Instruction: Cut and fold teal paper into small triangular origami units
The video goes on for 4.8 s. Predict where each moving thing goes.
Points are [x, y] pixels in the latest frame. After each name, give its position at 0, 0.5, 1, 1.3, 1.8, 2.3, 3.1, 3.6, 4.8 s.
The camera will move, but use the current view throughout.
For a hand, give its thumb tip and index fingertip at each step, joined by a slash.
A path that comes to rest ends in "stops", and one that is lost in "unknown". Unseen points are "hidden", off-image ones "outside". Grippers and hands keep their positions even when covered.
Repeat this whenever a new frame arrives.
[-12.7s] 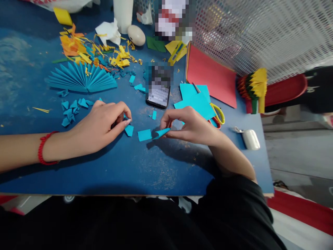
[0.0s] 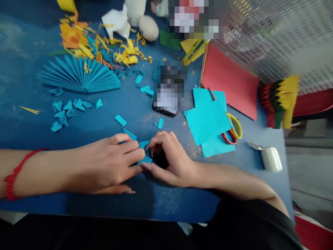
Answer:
small folded teal paper piece: [146, 159] [141, 167] [210, 196] hidden hidden hidden hidden hidden hidden
red and yellow handled scissors: [229, 125] [229, 125] [229, 125] [229, 125] [236, 123] [252, 119] hidden hidden hidden
left hand: [130, 186]/[140, 166] [110, 184]/[127, 169] [240, 238]/[165, 177] unknown
right hand: [142, 164]/[148, 152] [139, 174]/[143, 159] unknown

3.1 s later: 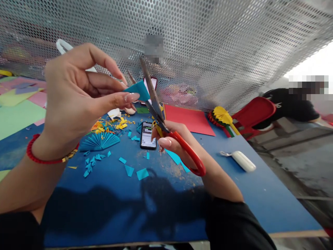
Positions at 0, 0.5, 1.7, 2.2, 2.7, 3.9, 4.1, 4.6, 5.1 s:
small folded teal paper piece: [137, 92] [143, 98] [148, 90] [150, 95] [152, 99] [157, 124] [158, 124] [155, 120] [155, 120]
red and yellow handled scissors: [162, 125] [161, 125] [167, 124] [175, 120] [180, 114] [176, 103] [176, 102] [176, 102] [180, 98]
left hand: [142, 114]/[120, 79] [153, 114]/[126, 85] [126, 101]/[101, 80] unknown
right hand: [152, 139]/[158, 142] [150, 137]/[159, 142] [161, 137]/[165, 144] [176, 132]/[170, 134] [177, 125]/[173, 132] [154, 125]/[162, 117] [155, 124]/[162, 117] [156, 124]/[162, 120] [156, 125]/[164, 115]

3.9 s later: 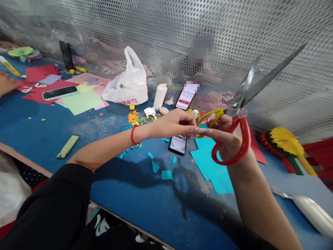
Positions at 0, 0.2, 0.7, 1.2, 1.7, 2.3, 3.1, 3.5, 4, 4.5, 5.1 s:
small folded teal paper piece: [202, 129] [203, 129] [201, 124] [201, 125] [200, 94] [206, 89] [206, 101] [207, 100] [205, 101] stops
red and yellow handled scissors: [233, 111] [235, 109] [234, 110] [241, 106] [245, 116] [230, 125] [218, 131] stops
left hand: [220, 137]/[193, 136] [218, 132]/[189, 130] [214, 119]/[187, 124] [216, 133]/[191, 132] [205, 105]/[188, 111] [210, 97]/[194, 103] [208, 108]/[194, 114] [214, 109]/[196, 114] [205, 108]/[194, 115] [205, 106]/[193, 113] [209, 106]/[193, 112]
right hand: [199, 129]/[207, 123] [199, 128]/[207, 123] [199, 129]/[206, 126] [201, 130]/[210, 121] [232, 128]/[223, 136] [216, 138]/[216, 144] [203, 155]/[215, 153] [205, 155]/[220, 153] [205, 151]/[215, 153] [205, 151]/[221, 155] [204, 151]/[221, 155]

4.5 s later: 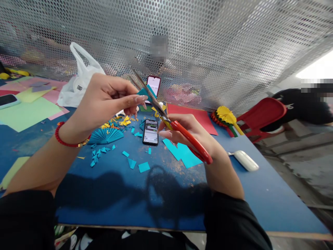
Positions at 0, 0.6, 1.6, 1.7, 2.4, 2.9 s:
small folded teal paper piece: [147, 93] [146, 92] [132, 81] [134, 86] [152, 124] [156, 126]
red and yellow handled scissors: [165, 117] [164, 117] [194, 109] [196, 109] hidden hidden
left hand: [149, 97]/[141, 105] [150, 97]/[142, 104] [136, 76]/[127, 95] [137, 80]/[125, 99] [162, 121]/[143, 130] [168, 123]/[147, 133]

